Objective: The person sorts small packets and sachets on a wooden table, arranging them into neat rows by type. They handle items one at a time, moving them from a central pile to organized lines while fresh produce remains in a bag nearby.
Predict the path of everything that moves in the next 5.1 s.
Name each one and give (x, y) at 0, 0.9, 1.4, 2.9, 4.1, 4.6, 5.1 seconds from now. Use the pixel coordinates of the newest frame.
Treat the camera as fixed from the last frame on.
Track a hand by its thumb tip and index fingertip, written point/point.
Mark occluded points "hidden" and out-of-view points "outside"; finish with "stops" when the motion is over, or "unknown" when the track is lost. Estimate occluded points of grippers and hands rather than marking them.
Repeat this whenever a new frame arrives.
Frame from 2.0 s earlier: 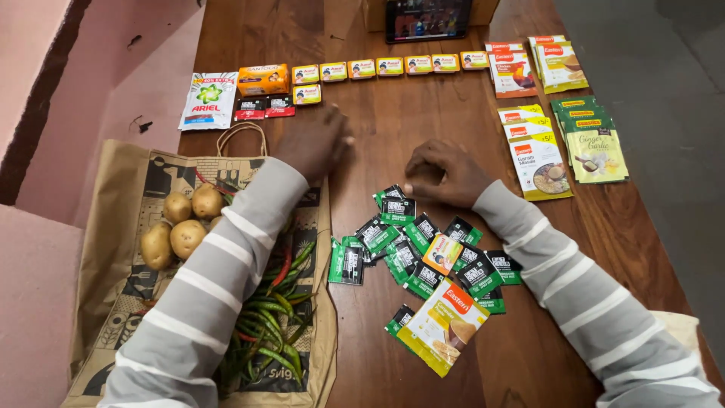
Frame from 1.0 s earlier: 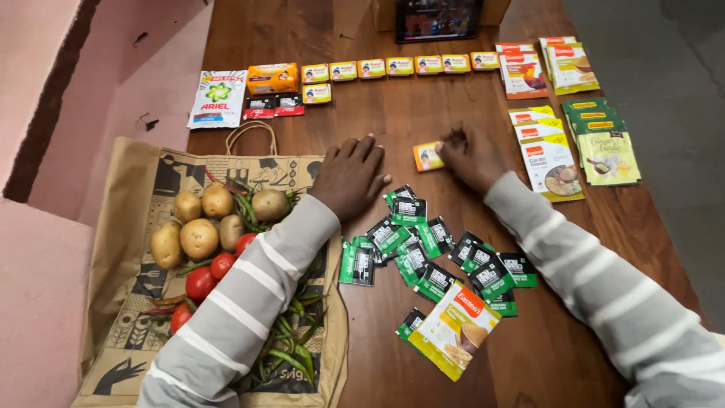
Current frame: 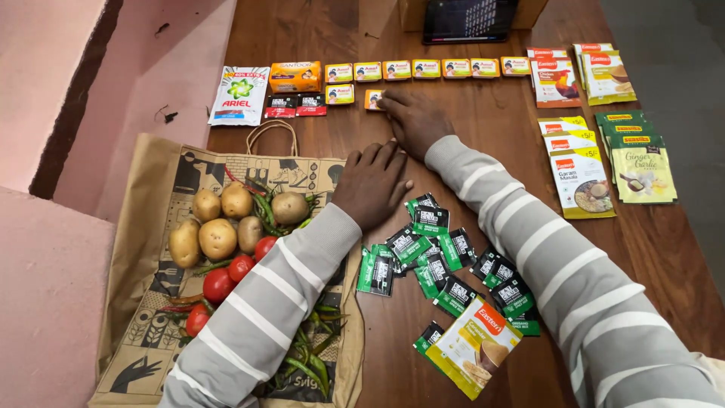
green and black seasoning sachet: hidden hidden hidden hidden (416, 106) (406, 94) (398, 91)
green and black seasoning sachet: (432, 220) (432, 220) (432, 220) (431, 207) (388, 134) stops
left hand: (409, 183)/(399, 152) (409, 182)/(399, 152) (407, 183)/(399, 152) (429, 226)/(431, 199) (389, 153)/(383, 135) (396, 156)/(387, 132) (396, 154)/(387, 132)
right hand: (391, 117)/(382, 103) (387, 112)/(372, 86) (433, 169)/(427, 145) (497, 234)/(489, 216) (421, 122)/(426, 111) (416, 108)/(407, 98) (416, 109)/(400, 92)

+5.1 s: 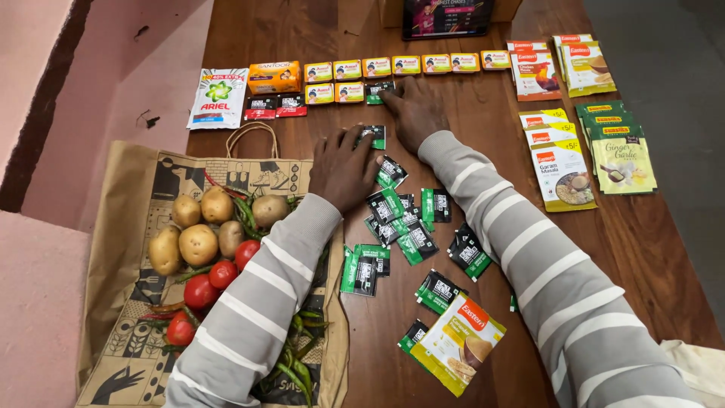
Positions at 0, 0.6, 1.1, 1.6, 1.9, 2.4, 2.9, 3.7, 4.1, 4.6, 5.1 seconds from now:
green and black seasoning sachet: (372, 137) (373, 135) (409, 123) (418, 95) stops
green and black seasoning sachet: (391, 173) (391, 173) (391, 173) (384, 167) (380, 165) (376, 156) (373, 151) (376, 149) (320, 121) (302, 142) (297, 136)
left hand: (379, 158)/(369, 135) (379, 160)/(361, 122) (384, 164)/(362, 126) (387, 169)/(367, 132) (384, 165)/(373, 151) (382, 167)/(378, 153) (369, 158)/(362, 139) (367, 146)/(362, 135) (312, 123)/(302, 108) (287, 135)/(277, 117) (302, 145)/(294, 140)
right hand: (398, 110)/(382, 94) (391, 139)/(379, 126) (405, 134)/(417, 125) (428, 111)/(420, 98) (427, 112)/(417, 93) (426, 114)/(416, 94) (410, 118)/(410, 102) (382, 146)/(384, 135) (393, 137)/(393, 124) stops

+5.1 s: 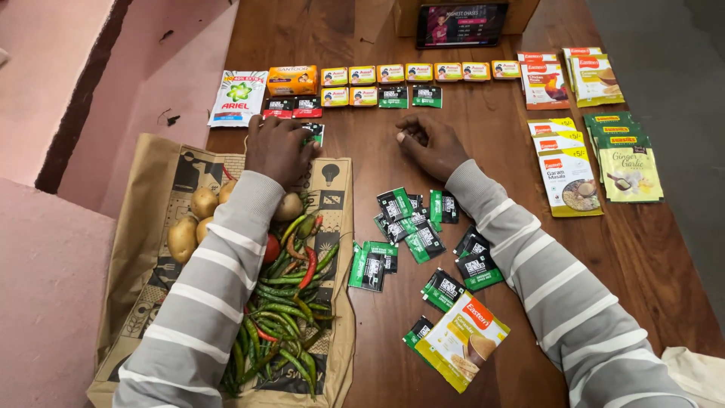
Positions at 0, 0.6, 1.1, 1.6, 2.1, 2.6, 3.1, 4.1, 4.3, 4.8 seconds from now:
green and black seasoning sachet: (394, 204) (394, 204) (403, 157) (401, 142) (360, 132) (348, 125) (339, 121) stops
green and black seasoning sachet: hidden hidden hidden hidden (390, 183) (390, 183) (390, 183) (392, 176) (394, 175) (391, 161)
left hand: (315, 144)/(308, 139) (326, 143)/(322, 131) (396, 203)/(394, 191) (406, 185)/(398, 151) (383, 163)/(364, 135) (371, 150)/(347, 138) (365, 149)/(340, 131) (361, 163)/(345, 137) stops
right hand: (400, 139)/(401, 127) (392, 191)/(390, 167) (412, 144)/(413, 138) (408, 155)/(411, 143) (409, 153)/(406, 142) (409, 154)/(405, 143) (409, 154)/(405, 144) (401, 176)/(399, 164) (403, 176)/(399, 167) (411, 164)/(399, 155)

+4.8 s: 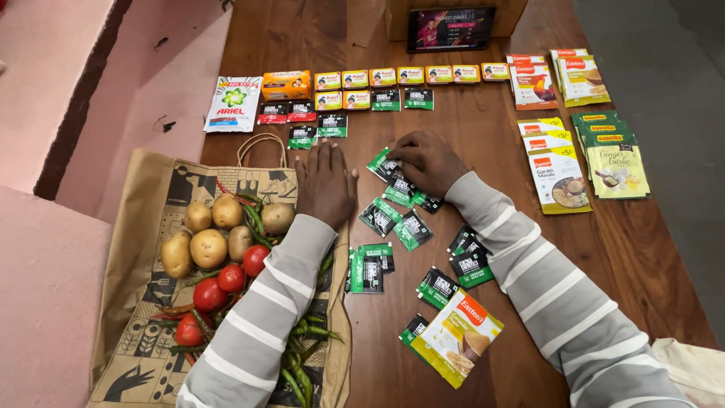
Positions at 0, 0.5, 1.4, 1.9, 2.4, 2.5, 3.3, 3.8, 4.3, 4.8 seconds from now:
green and black seasoning sachet: (384, 164) (383, 155) (352, 154) (337, 156) stops
green and black seasoning sachet: (401, 190) (401, 190) (401, 190) (401, 190) (401, 190) (398, 187) (389, 134) (368, 127) stops
green and black seasoning sachet: (428, 201) (428, 201) (428, 201) (428, 201) (428, 201) (428, 201) (428, 201) (428, 201) (428, 201) (422, 185)
left hand: (355, 170)/(337, 143) (382, 186)/(380, 169) (413, 201)/(392, 202) (418, 206)/(394, 207) (366, 155)/(364, 154) (369, 157)/(368, 155) (392, 208)/(395, 195) stops
right hand: (404, 167)/(393, 158) (398, 153)/(385, 146) (377, 162)/(362, 155) (362, 164)/(345, 156) (400, 184)/(397, 169) (406, 191)/(404, 173) (398, 144)/(399, 133) (387, 140)/(375, 130) (385, 133)/(370, 118) (437, 194)/(429, 177)

